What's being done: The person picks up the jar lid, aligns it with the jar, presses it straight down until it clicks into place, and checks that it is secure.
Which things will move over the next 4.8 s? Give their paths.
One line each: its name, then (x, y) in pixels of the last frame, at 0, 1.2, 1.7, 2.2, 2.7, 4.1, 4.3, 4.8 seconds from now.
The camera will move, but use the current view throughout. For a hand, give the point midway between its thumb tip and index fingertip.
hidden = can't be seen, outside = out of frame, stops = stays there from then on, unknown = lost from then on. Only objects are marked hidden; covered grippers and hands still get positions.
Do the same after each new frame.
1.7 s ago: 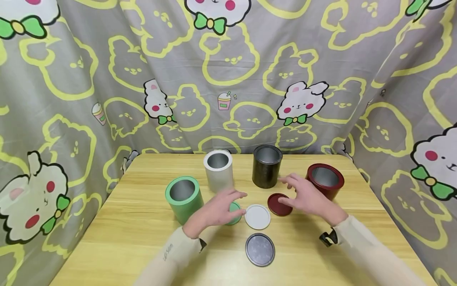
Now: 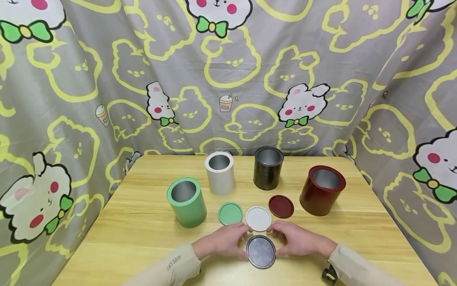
black round metal lid: (261, 251) (261, 251) (262, 250) (261, 246) (262, 236) (264, 197) (265, 191) (265, 180)
left hand: (252, 248) (251, 254) (253, 254) (252, 249) (252, 238) (256, 198) (257, 193) (258, 181)
right hand: (272, 246) (271, 251) (271, 250) (270, 247) (270, 238) (272, 199) (273, 193) (274, 181)

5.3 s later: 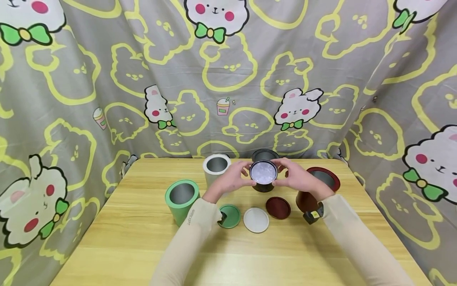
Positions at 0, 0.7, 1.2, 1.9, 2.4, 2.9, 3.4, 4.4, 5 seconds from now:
black round metal lid: (263, 172) (265, 167) (265, 164) (265, 161) stops
left hand: (257, 174) (258, 168) (258, 164) (258, 162) (258, 161) (259, 161) (259, 161) (259, 159) (259, 157)
right hand: (272, 173) (273, 167) (273, 164) (274, 161) stops

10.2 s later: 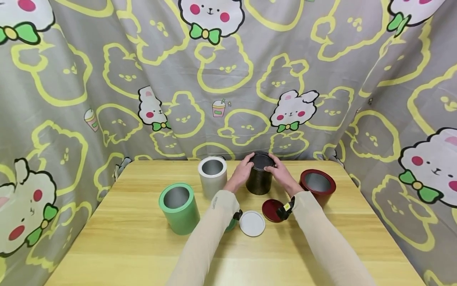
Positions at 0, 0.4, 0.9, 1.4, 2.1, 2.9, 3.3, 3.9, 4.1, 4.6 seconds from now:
left hand: (254, 157) (254, 157) (254, 157) (254, 155) (249, 174) (244, 216) (244, 221) (245, 225) stops
right hand: (269, 161) (269, 160) (269, 160) (270, 157) (266, 171) (260, 213) (261, 221) stops

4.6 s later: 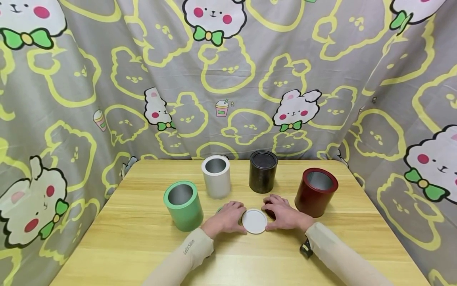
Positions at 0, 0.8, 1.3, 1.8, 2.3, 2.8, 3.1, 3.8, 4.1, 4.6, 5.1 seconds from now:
white round lid: (254, 221) (255, 221) (255, 221) (253, 217) (251, 214) (248, 207) (246, 202) (239, 189) (235, 182) (228, 177) (222, 173)
left hand: (247, 224) (248, 225) (247, 224) (246, 220) (244, 217) (240, 210) (238, 205) (231, 192) (228, 185) (222, 179) (216, 176)
right hand: (264, 221) (264, 224) (264, 223) (262, 219) (261, 215) (257, 208) (254, 202) (248, 190) (244, 184) (237, 176) (231, 173)

